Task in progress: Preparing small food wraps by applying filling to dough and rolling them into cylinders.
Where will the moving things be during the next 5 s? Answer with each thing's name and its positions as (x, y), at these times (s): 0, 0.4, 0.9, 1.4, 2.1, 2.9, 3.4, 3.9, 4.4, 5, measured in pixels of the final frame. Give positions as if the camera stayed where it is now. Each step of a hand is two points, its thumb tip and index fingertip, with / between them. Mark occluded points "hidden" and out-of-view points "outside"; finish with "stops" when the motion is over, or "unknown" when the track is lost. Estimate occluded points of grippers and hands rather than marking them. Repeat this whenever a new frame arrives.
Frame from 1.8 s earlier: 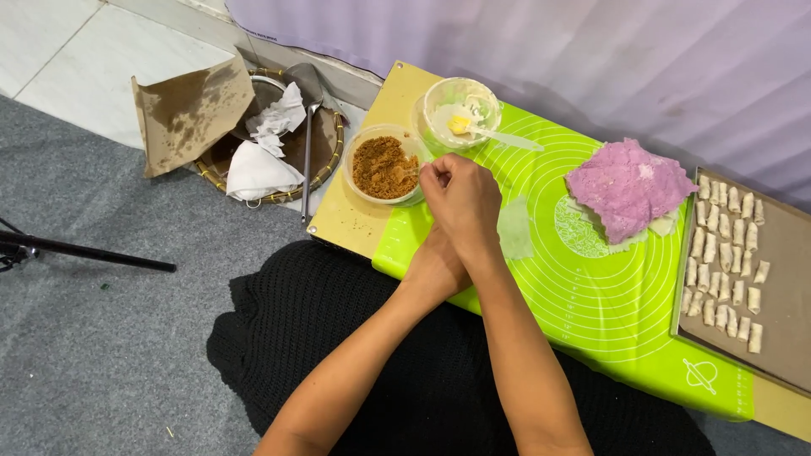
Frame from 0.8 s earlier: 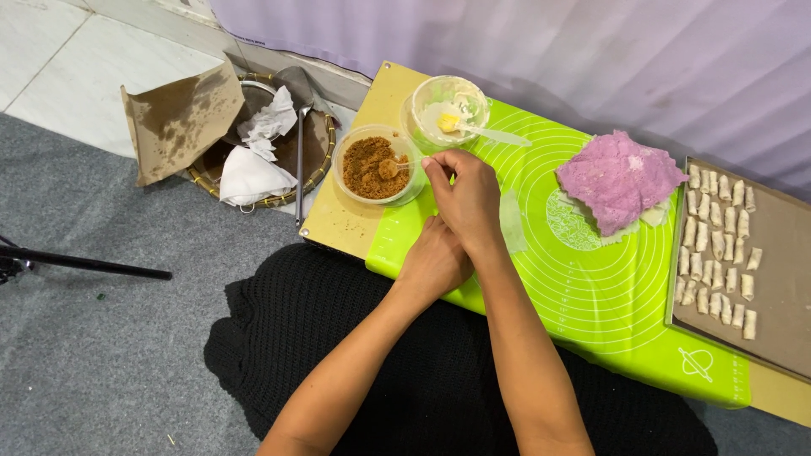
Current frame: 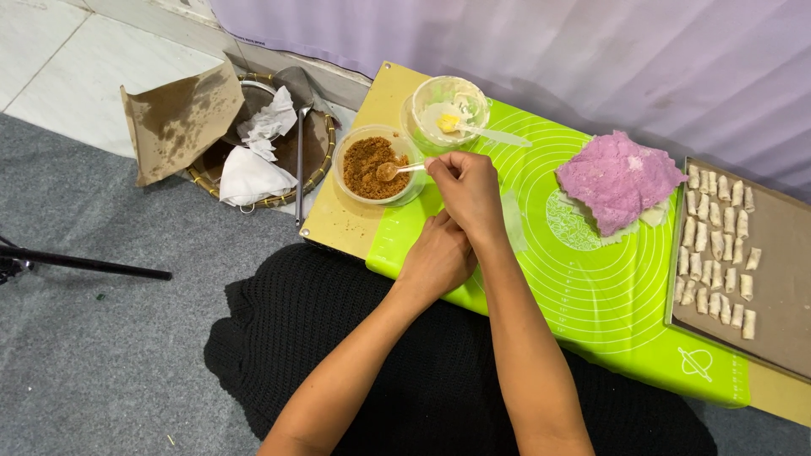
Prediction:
small clear plastic spoon: (404, 168) (407, 168) (404, 169) (470, 179) (534, 233) (530, 237) (530, 237) (531, 238) (521, 238) (520, 239)
left hand: (471, 246)/(469, 244) (467, 248)/(467, 245) (472, 245)/(469, 244) (481, 245)/(487, 241) stops
right hand: (433, 165)/(427, 178) (430, 164)/(427, 177) (432, 165)/(428, 177) (502, 178)/(495, 183) (561, 240)/(551, 247) (554, 244)/(551, 248) (554, 247)/(553, 248) (557, 248)/(554, 249) (537, 242)/(535, 240) (537, 250)/(536, 249)

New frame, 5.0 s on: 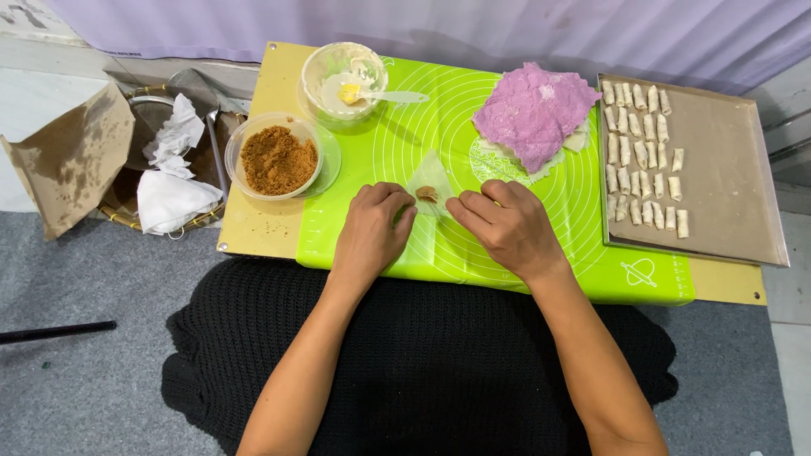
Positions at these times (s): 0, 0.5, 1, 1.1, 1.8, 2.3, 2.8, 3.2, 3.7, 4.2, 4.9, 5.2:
small clear plastic spoon: (438, 198) (440, 197) (450, 195) (450, 194) (442, 186) (442, 187) (436, 177) (433, 185) (434, 181) (461, 174) (451, 182) (432, 170)
left hand: (413, 211)/(413, 204) (412, 212)/(413, 204) (413, 213)/(412, 205) (412, 212)/(412, 205) (412, 212)/(412, 206) (413, 213)/(413, 207) (412, 213)/(411, 196) (412, 214)/(403, 175) stops
right hand: (456, 205)/(457, 203) (457, 202)/(460, 202) (481, 183)/(473, 181) (478, 177)/(472, 176) (449, 166)/(448, 171) (447, 165)/(449, 172) (453, 155)/(461, 165) (449, 169)/(452, 179) (449, 160)/(452, 170) (481, 153)/(487, 164) (448, 172)/(459, 184) (447, 170)/(458, 181)

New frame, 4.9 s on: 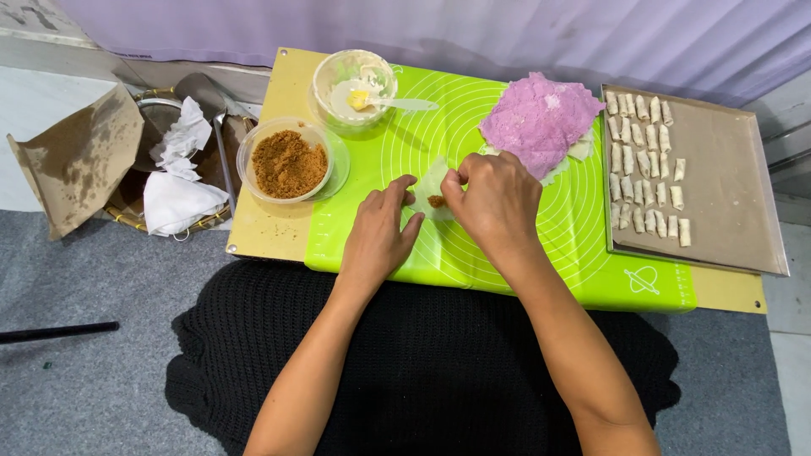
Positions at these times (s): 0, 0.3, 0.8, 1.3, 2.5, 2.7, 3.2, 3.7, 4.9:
small clear plastic spoon: (457, 187) (440, 175) (403, 149) (299, 158) (312, 165) stops
yellow pastry brush with clear handle: (392, 103) (392, 103) (392, 103) (392, 103) (386, 94) (382, 93) (409, 78) (423, 77) (451, 81)
left hand: (419, 218)/(413, 181) (420, 219)/(414, 181) (420, 220)/(415, 189) (416, 213)/(415, 192) (414, 219)/(413, 204) (413, 220)/(410, 203) (418, 215)/(417, 202) stops
right hand: (455, 177)/(466, 189) (454, 175)/(465, 186) (422, 140)/(427, 157) (311, 162)/(330, 178) (391, 95)/(401, 72) (371, 93)/(374, 74) (420, 73)/(414, 64) (446, 70)/(445, 61) (480, 67)/(473, 57)

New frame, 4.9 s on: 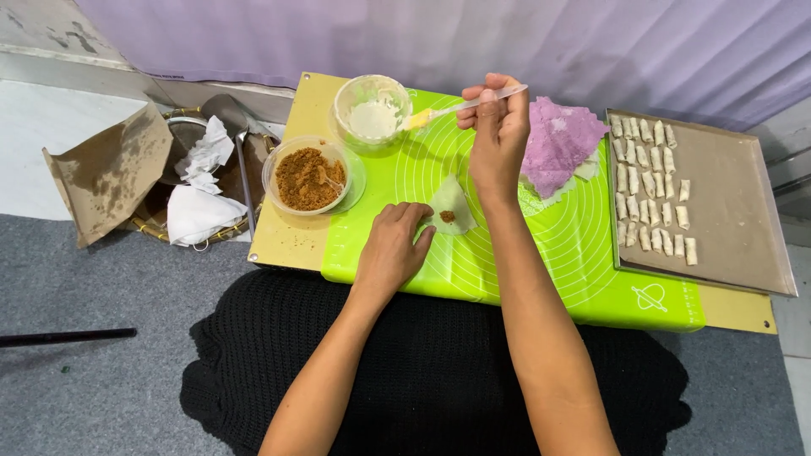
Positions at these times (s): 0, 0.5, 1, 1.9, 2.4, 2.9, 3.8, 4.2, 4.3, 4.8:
yellow pastry brush with clear handle: (464, 105) (459, 102) (478, 111) (514, 173) (512, 167) (511, 169) (506, 176) (510, 166) (518, 172) (520, 176)
right hand: (491, 92)/(485, 83) (498, 94)/(494, 95) (524, 109)/(523, 105) (553, 162)/(551, 156) (549, 156)/(547, 149) (547, 157)/(545, 151) (542, 161)/(539, 157) (549, 155)/(547, 150) (554, 157)/(552, 153) (556, 161)/(551, 157)

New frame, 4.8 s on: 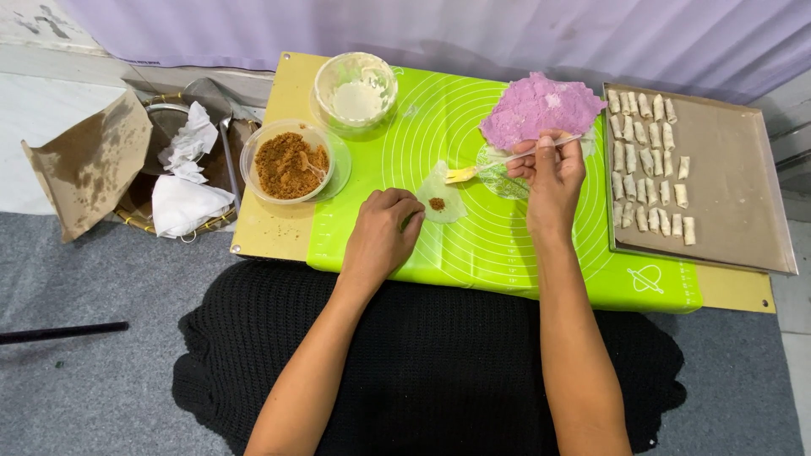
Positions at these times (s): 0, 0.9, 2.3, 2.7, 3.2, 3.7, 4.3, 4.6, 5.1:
yellow pastry brush with clear handle: (511, 158) (498, 156) (397, 100) stops
left hand: (422, 217)/(423, 213) (421, 216)/(423, 212) (420, 215)/(421, 211) (420, 217)/(422, 211) (418, 211)/(422, 205) (410, 206)/(411, 197) (409, 210)/(403, 206) (409, 210)/(406, 213) (428, 211)/(426, 207)
right hand: (548, 141)/(543, 137) (534, 138)/(531, 134) (404, 98)/(418, 84) (427, 127)/(456, 90) (470, 208)/(469, 193) (442, 232)/(435, 221) stops

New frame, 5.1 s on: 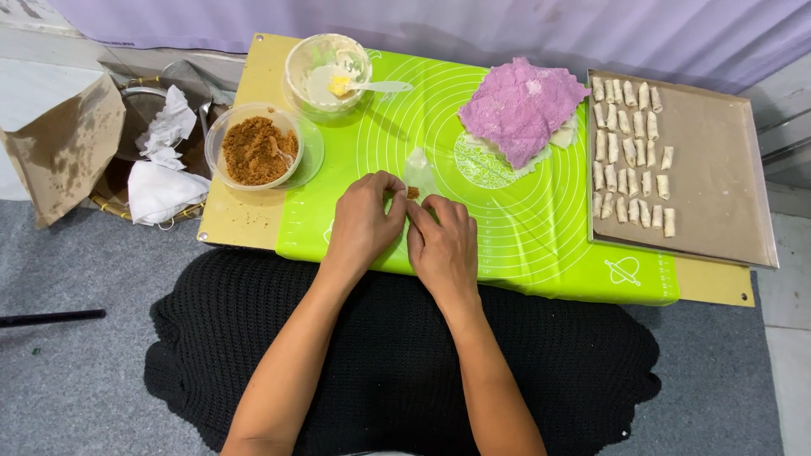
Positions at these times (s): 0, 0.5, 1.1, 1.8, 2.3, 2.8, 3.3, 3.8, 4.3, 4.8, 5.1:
left hand: (400, 198)/(399, 194) (400, 200)/(403, 190) (399, 203)/(405, 196) (402, 197)/(409, 189) (403, 201)/(412, 190) (406, 201)/(413, 189) (406, 202)/(412, 190) (406, 204)/(412, 192) (406, 204)/(412, 192) (407, 203)/(412, 189) (406, 204)/(411, 182)
right hand: (418, 220)/(407, 209) (416, 221)/(407, 211) (414, 219)/(414, 199) (416, 220)/(411, 204) (417, 219)/(411, 204) (445, 206)/(451, 199) (438, 203)/(442, 205) (430, 194)/(427, 188) (427, 194)/(419, 181) (423, 203)/(413, 192) (425, 204)/(415, 195)

